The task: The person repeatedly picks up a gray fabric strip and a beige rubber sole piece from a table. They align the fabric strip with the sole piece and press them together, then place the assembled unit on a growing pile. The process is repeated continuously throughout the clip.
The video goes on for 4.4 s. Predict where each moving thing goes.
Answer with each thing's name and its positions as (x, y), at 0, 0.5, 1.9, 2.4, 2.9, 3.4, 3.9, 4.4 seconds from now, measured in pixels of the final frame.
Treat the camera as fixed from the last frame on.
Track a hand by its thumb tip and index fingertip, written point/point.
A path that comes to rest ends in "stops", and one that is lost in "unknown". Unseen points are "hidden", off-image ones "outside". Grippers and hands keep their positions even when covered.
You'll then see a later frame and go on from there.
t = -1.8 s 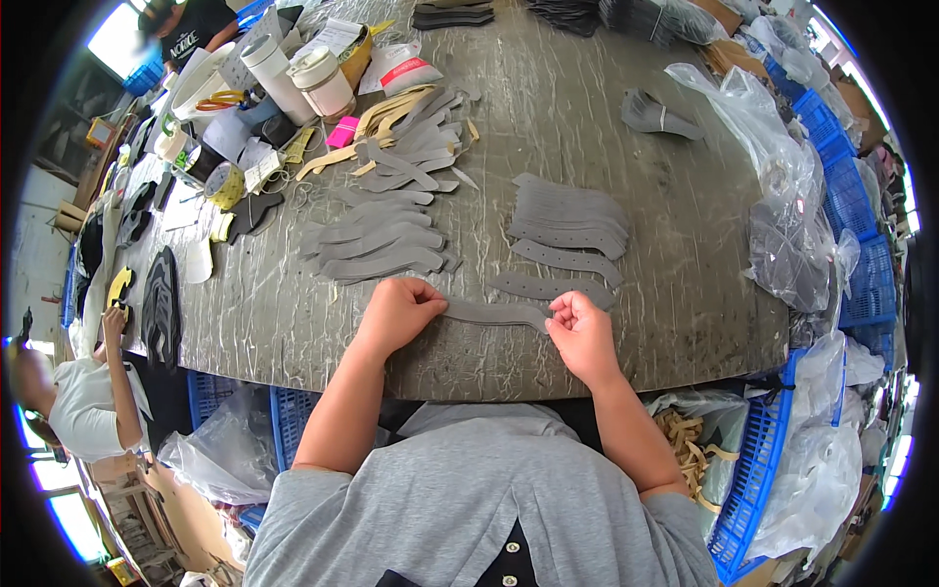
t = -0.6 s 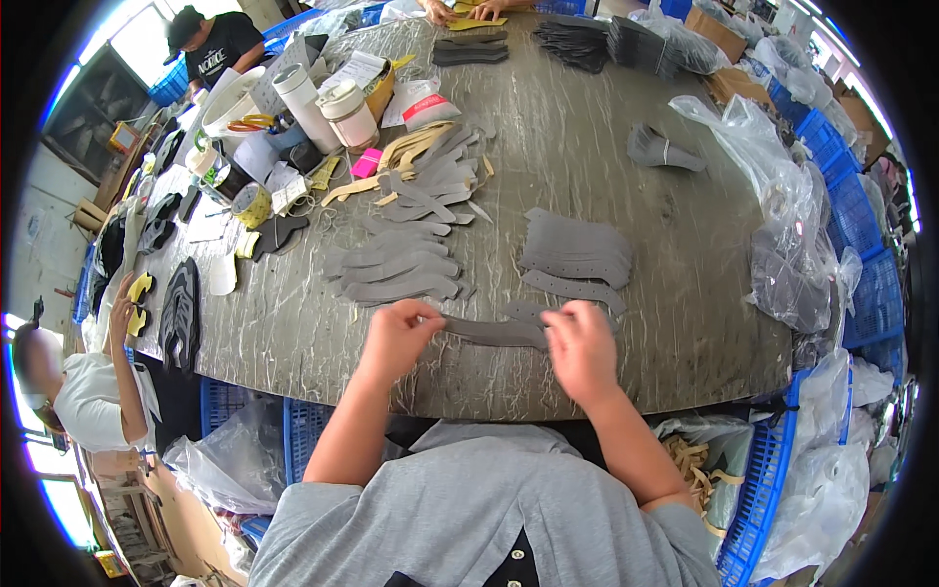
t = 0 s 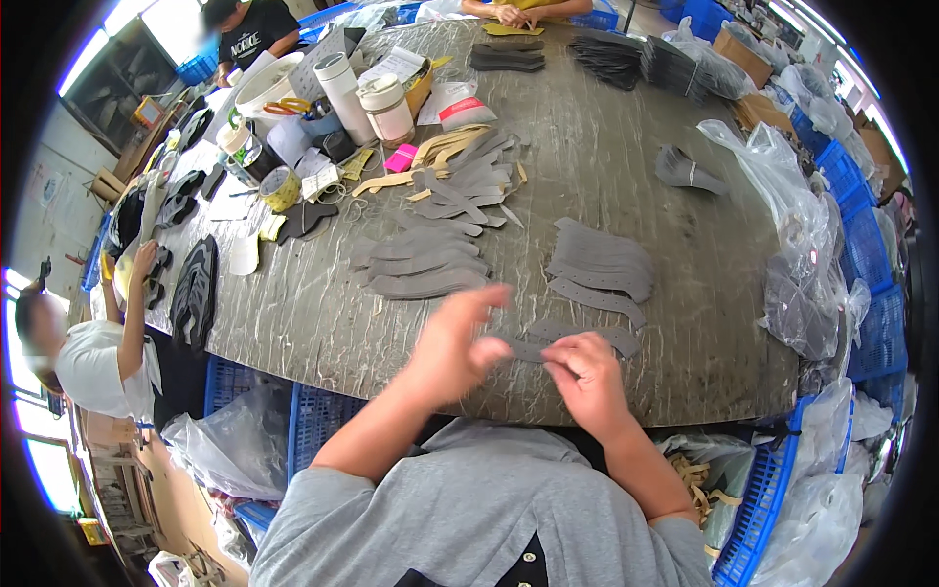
gray fabric strip: (521, 349) (442, 387) (540, 356) (538, 353) (532, 353) (527, 335) (437, 288) (437, 288)
left hand: (504, 343)/(495, 289) (586, 416)/(580, 323) (484, 340)/(479, 339) (489, 341)/(482, 337) (489, 338)/(483, 334) (466, 324)/(457, 321) (578, 403)/(568, 325) (584, 419)/(576, 332)
right hand: (552, 369)/(552, 355) (529, 386)/(536, 376) (590, 367)/(598, 359) (584, 365)/(593, 349) (577, 375)/(568, 359) (587, 369)/(585, 355) (530, 388)/(532, 376) (531, 394)/(536, 382)

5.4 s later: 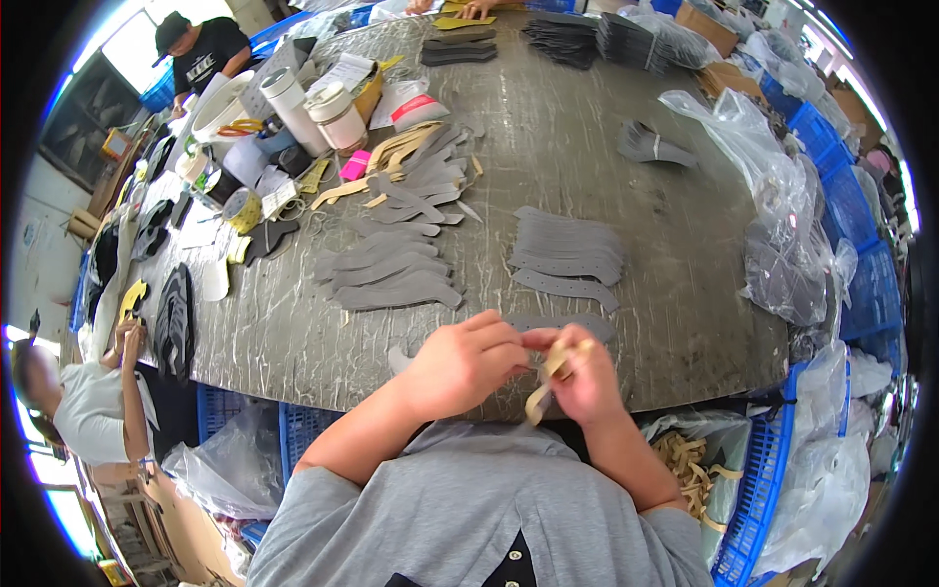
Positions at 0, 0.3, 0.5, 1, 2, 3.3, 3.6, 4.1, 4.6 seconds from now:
gray fabric strip: (402, 360) (546, 325) (556, 326) (556, 325) (552, 325) (410, 281) (401, 282) stops
perforated gray curved piece: (565, 324) (565, 324) (565, 324) (565, 324) (557, 324) (408, 284) stops
beige backing strips: (547, 379) (678, 361) (638, 379) (621, 359) hidden (614, 377) (550, 375) hidden hidden
left hand: (511, 365)/(521, 351) (478, 327)/(474, 327) (496, 331)/(490, 330) (502, 324)/(497, 324) (504, 317)/(498, 314) (434, 321)/(430, 304) (534, 354)/(522, 302) (583, 412)/(577, 324) (571, 406)/(564, 315)
right hand: (568, 347)/(568, 353) (706, 313)/(707, 314) (629, 333)/(635, 325) (601, 329)/(608, 322) (596, 333)/(594, 324) (548, 369)/(543, 354) (527, 374)/(527, 366) stops

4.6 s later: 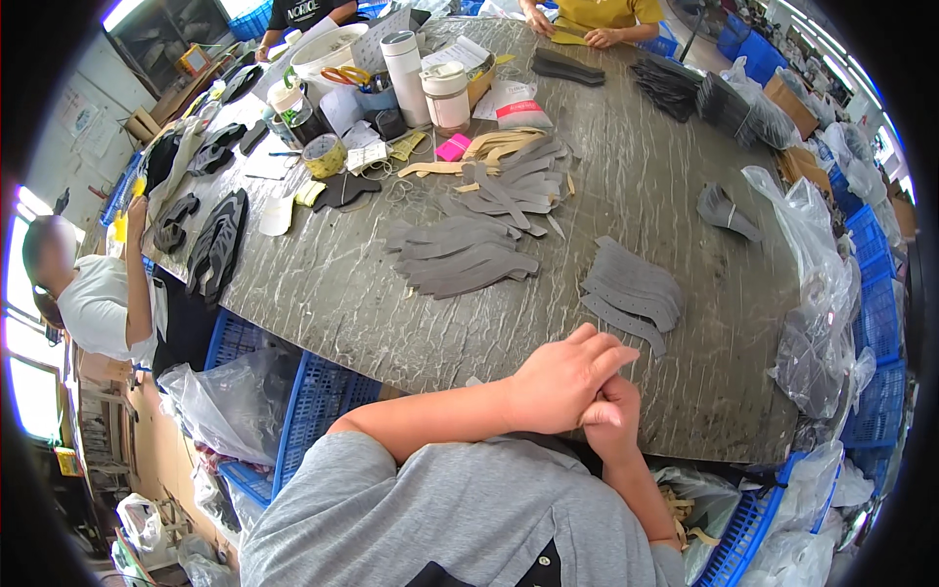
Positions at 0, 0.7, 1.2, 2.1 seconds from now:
beige backing strips: hidden (569, 420) (578, 416) (588, 402)
gray strip with beige backing: hidden (561, 377) (556, 353) (580, 370)
left hand: (619, 431)/(628, 348) (596, 347)/(604, 333) (568, 338)/(588, 323) (576, 371)/(590, 352)
right hand: (571, 394)/(578, 387) (558, 387)/(556, 379) (576, 368)/(576, 365) (589, 368)/(588, 368)

